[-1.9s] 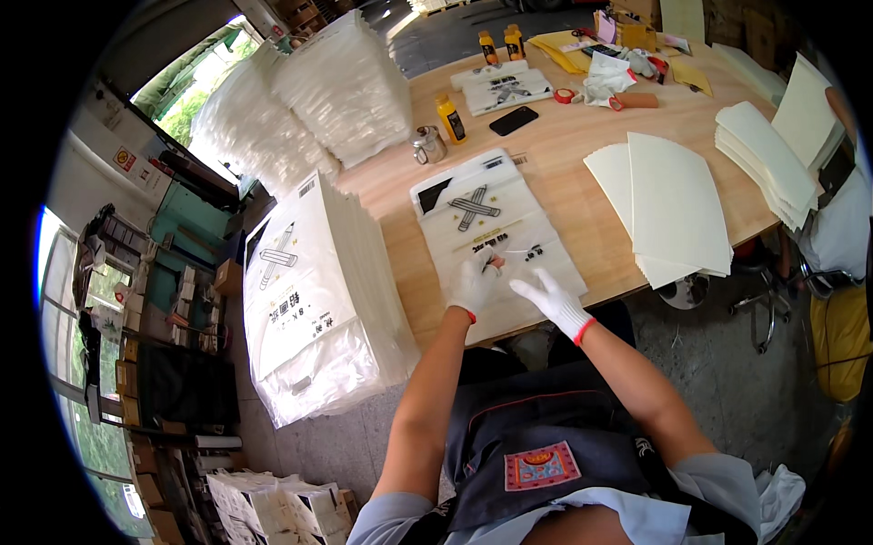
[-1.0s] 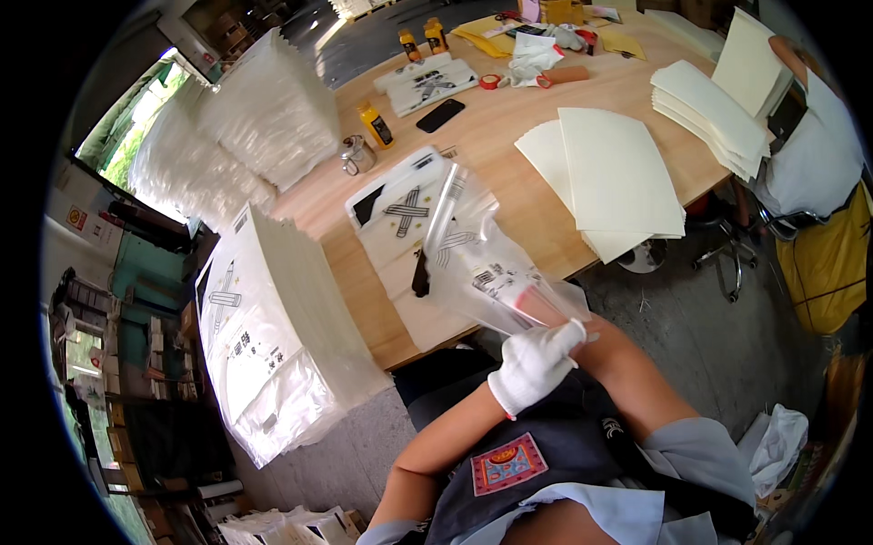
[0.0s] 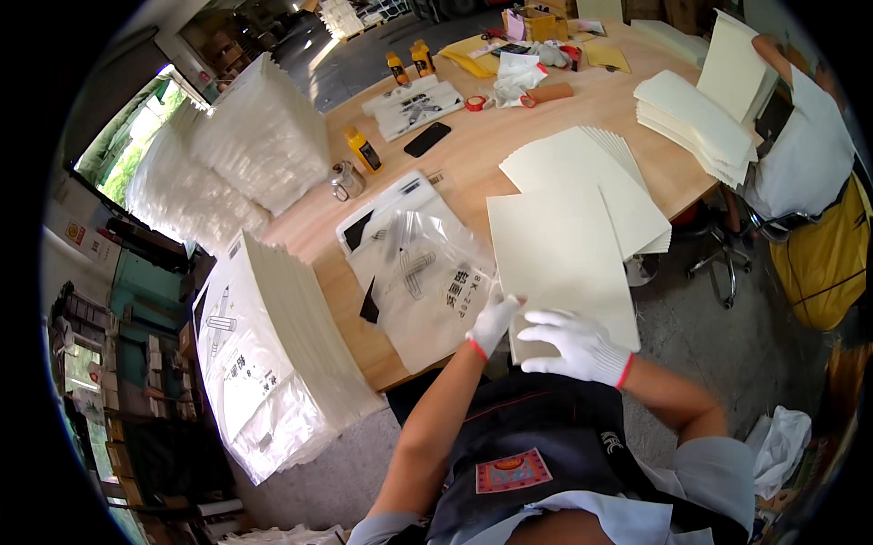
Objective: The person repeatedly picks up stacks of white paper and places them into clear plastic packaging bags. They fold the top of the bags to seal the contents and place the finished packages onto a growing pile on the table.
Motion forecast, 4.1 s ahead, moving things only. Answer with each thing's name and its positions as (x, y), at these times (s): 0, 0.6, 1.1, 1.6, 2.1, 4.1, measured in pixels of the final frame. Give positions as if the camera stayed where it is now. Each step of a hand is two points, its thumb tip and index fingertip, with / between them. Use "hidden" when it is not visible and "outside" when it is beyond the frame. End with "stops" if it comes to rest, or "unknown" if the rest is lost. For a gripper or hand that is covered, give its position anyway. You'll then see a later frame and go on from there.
clear printed plastic bag: (430, 283) (435, 302) (402, 295) (436, 264) (444, 287) (298, 355)
stack of white paper: (562, 272) (544, 277) (510, 327) (455, 279) (467, 322) (282, 339)
left hand: (517, 295)/(515, 287) (534, 339)/(526, 292) (477, 337)/(465, 304) (537, 329)/(556, 316) (481, 367)/(482, 352) (242, 467)/(226, 454)
right hand: (539, 338)/(542, 322) (563, 301)/(569, 305) (523, 321)/(544, 314) (485, 298)/(477, 275) (528, 295)/(532, 277) (386, 339)/(378, 337)

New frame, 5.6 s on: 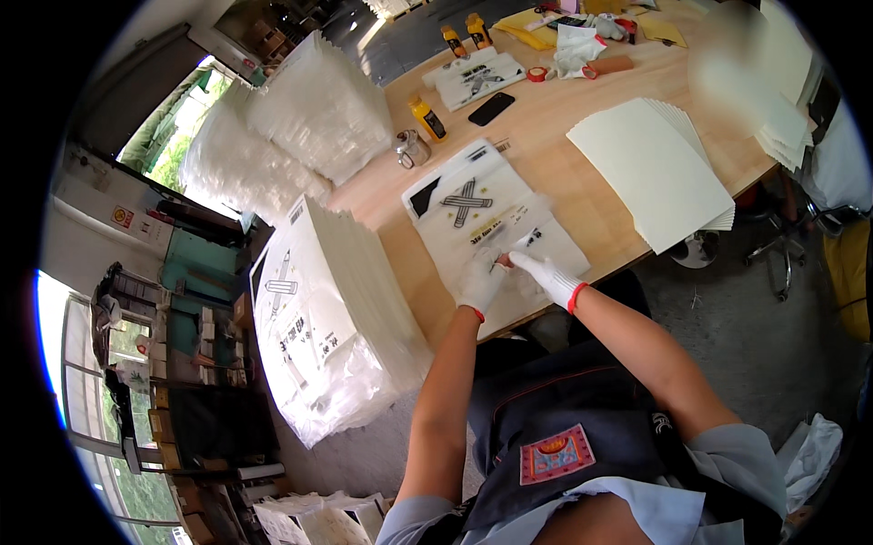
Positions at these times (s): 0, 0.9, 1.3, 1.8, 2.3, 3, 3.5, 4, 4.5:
clear printed plastic bag: (491, 232) (521, 237) (514, 230) (519, 231) (512, 286) (477, 274) (488, 243) (506, 267) (530, 316)
stack of white paper: (649, 170) (649, 170) (648, 168) (644, 208) (628, 253) (584, 307) (536, 269) (529, 308) (526, 303)
left hand: (501, 259)/(501, 260) (592, 306)/(603, 287) (563, 276)/(569, 270) (591, 247)/(604, 252) (625, 327)/(618, 279) (548, 350)/(547, 320) (550, 295)/(558, 286) (484, 351)/(476, 353) (519, 413)/(512, 413)
right hand: (515, 254)/(507, 260) (541, 285)/(538, 273) (661, 251)/(657, 240) (628, 286)/(627, 272) (631, 277)/(625, 269) (593, 303)/(590, 304) (554, 312)/(546, 292) (594, 300)/(607, 300) (618, 385)/(629, 382)

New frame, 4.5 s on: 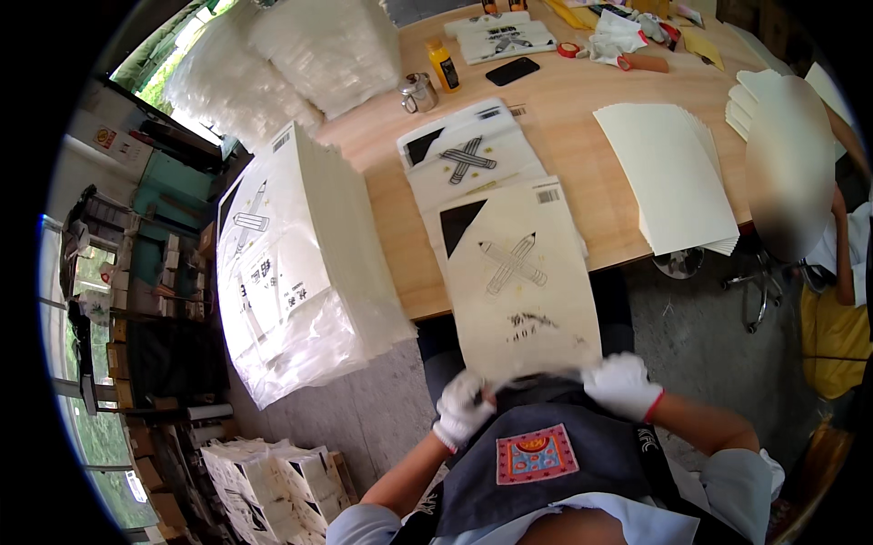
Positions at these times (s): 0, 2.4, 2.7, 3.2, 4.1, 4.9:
clear printed plastic bag: (518, 293) (270, 258) stops
stack of white paper: (518, 279) (266, 239) stops
clear printed plastic bag: (477, 174) (493, 205) (495, 194) (497, 214) (483, 232) (449, 230)
stack of white paper: (662, 177) (662, 177) (662, 177) (662, 177) (613, 258) (564, 277)
left hand: (488, 394)/(481, 393) (471, 179)/(471, 177) (514, 205)/(515, 197) (560, 273)/(565, 265) (568, 265)/(573, 248) (495, 239)/(496, 197)
right hand: (593, 382)/(604, 381) (532, 233)/(538, 230) (546, 241)/(540, 237) (568, 277)/(570, 272) (654, 285)/(660, 268) (595, 300)/(601, 293)

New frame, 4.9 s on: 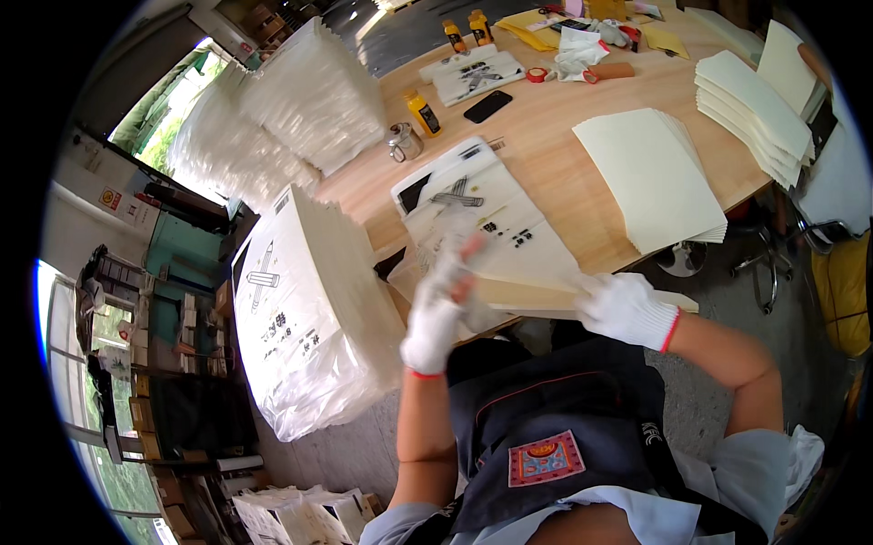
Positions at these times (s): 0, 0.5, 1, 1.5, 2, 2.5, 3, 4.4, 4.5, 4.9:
clear printed plastic bag: (436, 272) (478, 230) (482, 272) (506, 331) (502, 301) (391, 308) (284, 319) stops
stack of white paper: (559, 297) (513, 267) (507, 295) (507, 321) (496, 280) (387, 290) (276, 298) stops
clear printed plastic bag: (484, 225) (484, 225) (484, 225) (484, 225) (484, 225) (484, 225) (484, 225) (478, 232) (481, 230) (521, 241)
left hand: (475, 274)/(472, 236) (569, 307)/(589, 289) (552, 371)/(553, 352) (508, 458)/(499, 459) (478, 417)/(471, 419) (380, 392)/(379, 403) (325, 423)/(332, 424) (469, 229)/(464, 207) (508, 249)/(515, 231) (576, 316)/(584, 299)
right hand: (584, 313)/(590, 305) (529, 274)/(512, 258) (581, 296)/(588, 283) (616, 416)/(627, 411) (612, 376)/(616, 377) (497, 334)/(483, 332) (387, 378)/(409, 356) (550, 282)/(553, 301) (537, 265)/(531, 270) (536, 281)/(527, 256)

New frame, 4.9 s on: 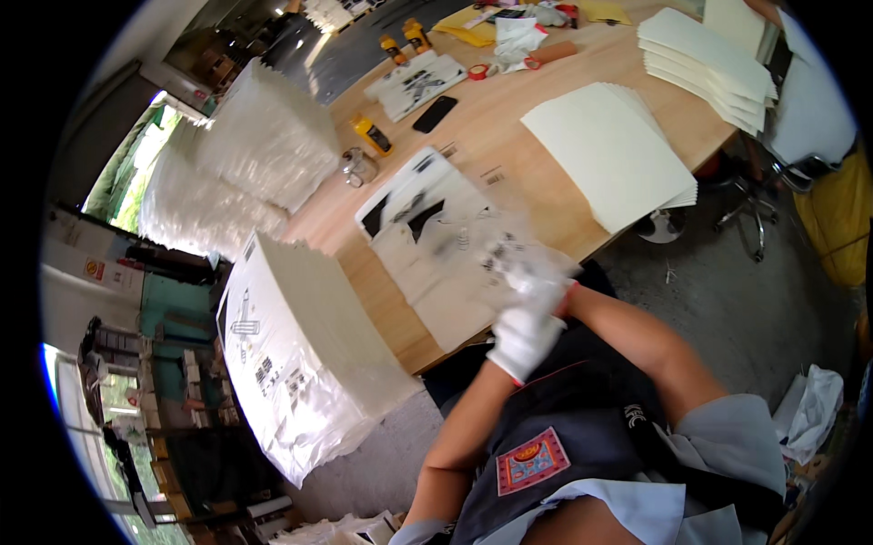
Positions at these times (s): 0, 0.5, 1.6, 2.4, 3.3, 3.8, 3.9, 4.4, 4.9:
clear printed plastic bag: (484, 245) (475, 231) (458, 266) (456, 247) (501, 337) (483, 303) (487, 302) (326, 339) (275, 355)
stack of white paper: (607, 154) (612, 151) (553, 242) (488, 250) (495, 326) (474, 287) (477, 287) (313, 320) (265, 339)
left hand: (554, 309)/(560, 292) (533, 271)/(536, 256) (433, 254)/(426, 227) (566, 303)/(577, 277) (511, 453)/(502, 455) (476, 425)/(469, 428) (463, 404)/(459, 402) (303, 453)/(288, 443) (352, 436)/(356, 431)
right hand: (510, 281)/(497, 257) (620, 228)/(620, 220) (600, 293)/(612, 283) (504, 282)/(496, 261) (612, 401)/(624, 398) (601, 338)/(597, 342) (584, 312)/(583, 312) (438, 332)/(429, 337) (401, 416)/(427, 398)

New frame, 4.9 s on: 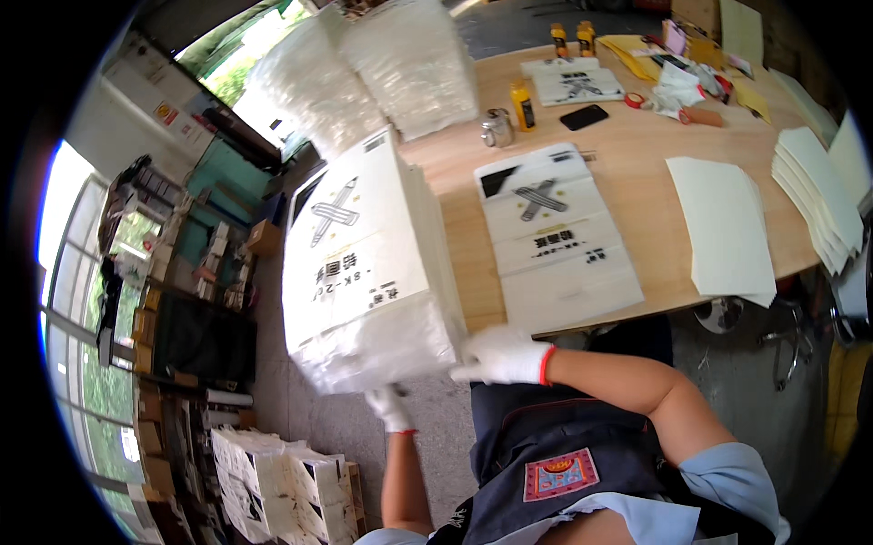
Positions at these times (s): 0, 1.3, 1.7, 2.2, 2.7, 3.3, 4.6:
clear printed plastic bag: (557, 238) (580, 235) (615, 299) (573, 247) (578, 272) (588, 281) (571, 253)
stack of white paper: (720, 226) (720, 226) (720, 226) (732, 230) (705, 287) (681, 299) (591, 287)
left hand: (379, 374)/(384, 370) (570, 238)/(566, 219) (654, 379)/(671, 364) (607, 299)/(611, 293) (642, 295)/(642, 288) (637, 333)/(651, 297) (600, 326)/(603, 320)
right hand: (456, 376)/(485, 369) (620, 307)/(622, 325) (579, 314)/(575, 303) (701, 296)/(703, 287) (659, 338)/(667, 326) (672, 318)/(671, 315) (618, 345)/(621, 327)

